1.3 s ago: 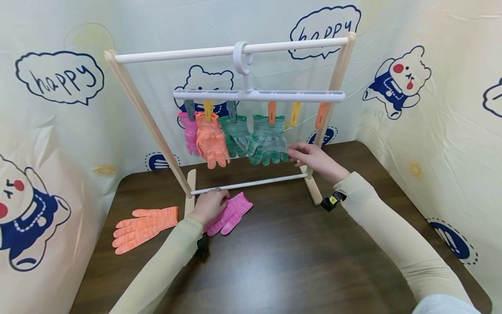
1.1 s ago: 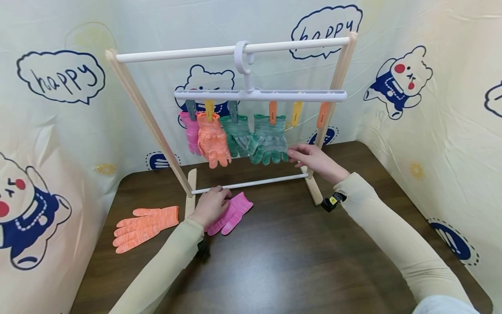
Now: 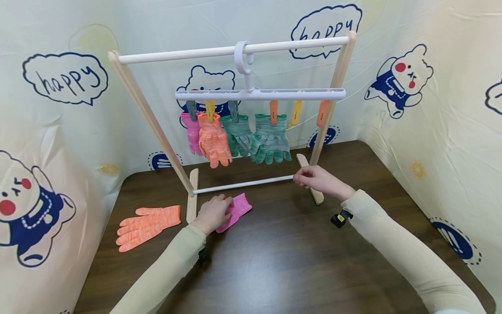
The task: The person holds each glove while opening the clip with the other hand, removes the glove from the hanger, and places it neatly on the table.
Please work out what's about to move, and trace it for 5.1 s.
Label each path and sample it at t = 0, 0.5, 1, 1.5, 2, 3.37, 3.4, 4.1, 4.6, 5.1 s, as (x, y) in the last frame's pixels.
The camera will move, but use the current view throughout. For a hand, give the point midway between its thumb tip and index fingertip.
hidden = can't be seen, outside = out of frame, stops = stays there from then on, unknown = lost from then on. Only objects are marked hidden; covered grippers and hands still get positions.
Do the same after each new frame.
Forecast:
left hand: (224, 213) (221, 213) (225, 211) (229, 207) (236, 190) (246, 134) (246, 133) (252, 128) (255, 134) (251, 135)
right hand: (288, 180) (287, 190) (289, 191) (287, 186) (283, 172) (277, 132) (277, 132) (277, 133) (275, 133) (274, 130)

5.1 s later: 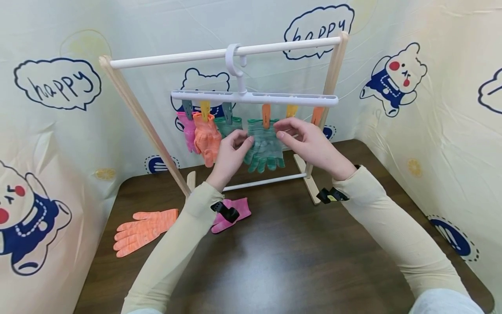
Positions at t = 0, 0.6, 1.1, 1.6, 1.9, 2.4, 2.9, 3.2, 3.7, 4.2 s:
left hand: (246, 137) (245, 140) (246, 140) (244, 140) (244, 141) (244, 142) (243, 143) (242, 143) (244, 143) (242, 147)
right hand: (269, 131) (272, 124) (266, 122) (261, 111) (256, 111) (256, 110) (252, 110) (251, 107) (253, 102) (252, 102)

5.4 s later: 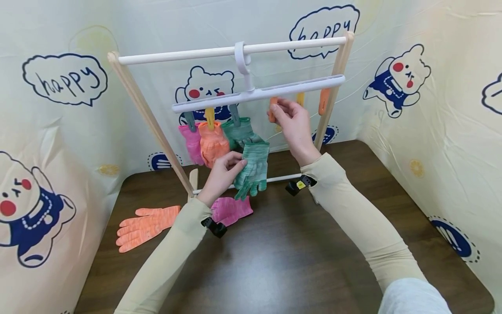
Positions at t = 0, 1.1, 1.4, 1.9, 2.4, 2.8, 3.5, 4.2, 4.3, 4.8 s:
green glove: (253, 169) (267, 181) (277, 189) (283, 198) (284, 197) (289, 197) (289, 196) (289, 196) (289, 196) (283, 199)
left hand: (238, 160) (253, 172) (265, 179) (278, 188) (277, 190) (281, 191) (276, 204) (276, 208) (277, 208) (271, 203)
right hand: (265, 101) (281, 139) (292, 146) (299, 156) (305, 171) (307, 179) (306, 181) (304, 182) (303, 182) (300, 180)

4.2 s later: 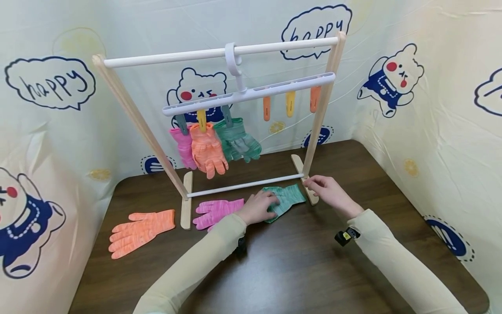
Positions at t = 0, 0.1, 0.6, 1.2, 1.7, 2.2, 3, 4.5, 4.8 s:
left hand: (271, 210) (272, 210) (266, 205) (247, 192) (232, 178) (219, 160) (210, 142) stops
right hand: (298, 183) (298, 184) (294, 182) (284, 180) (271, 172) (256, 154) (224, 120) (216, 113) (217, 113)

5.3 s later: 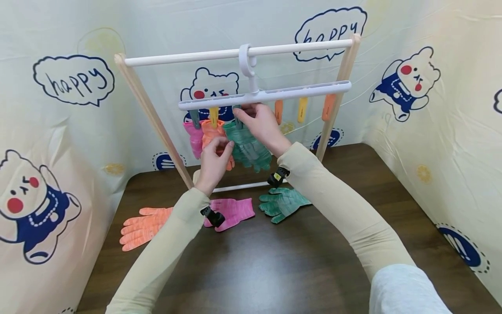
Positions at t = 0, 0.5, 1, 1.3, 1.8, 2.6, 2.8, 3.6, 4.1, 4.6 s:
green glove: (247, 146) (247, 147) (245, 156) (243, 161) (240, 167) (241, 169) (240, 170) (245, 193) (261, 206) (276, 220)
left hand: (225, 143) (225, 143) (223, 149) (222, 154) (220, 158) (221, 161) (221, 162) (234, 177) (253, 190) (273, 205)
right hand: (228, 108) (229, 109) (229, 109) (228, 110) (229, 110) (235, 116) (238, 122) (268, 144) (279, 150) (291, 157)

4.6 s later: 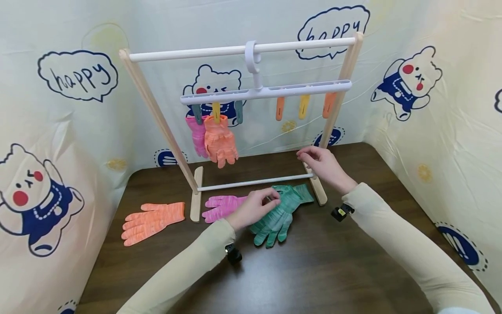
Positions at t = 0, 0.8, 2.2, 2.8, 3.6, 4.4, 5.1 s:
green glove: (277, 216) (283, 233) (301, 231) (296, 231) stops
left hand: (274, 203) (281, 213) (292, 231) (288, 226) (257, 203) (221, 171) (201, 143)
right hand: (292, 154) (302, 169) (303, 173) (301, 175) (278, 169) (242, 150) (216, 130)

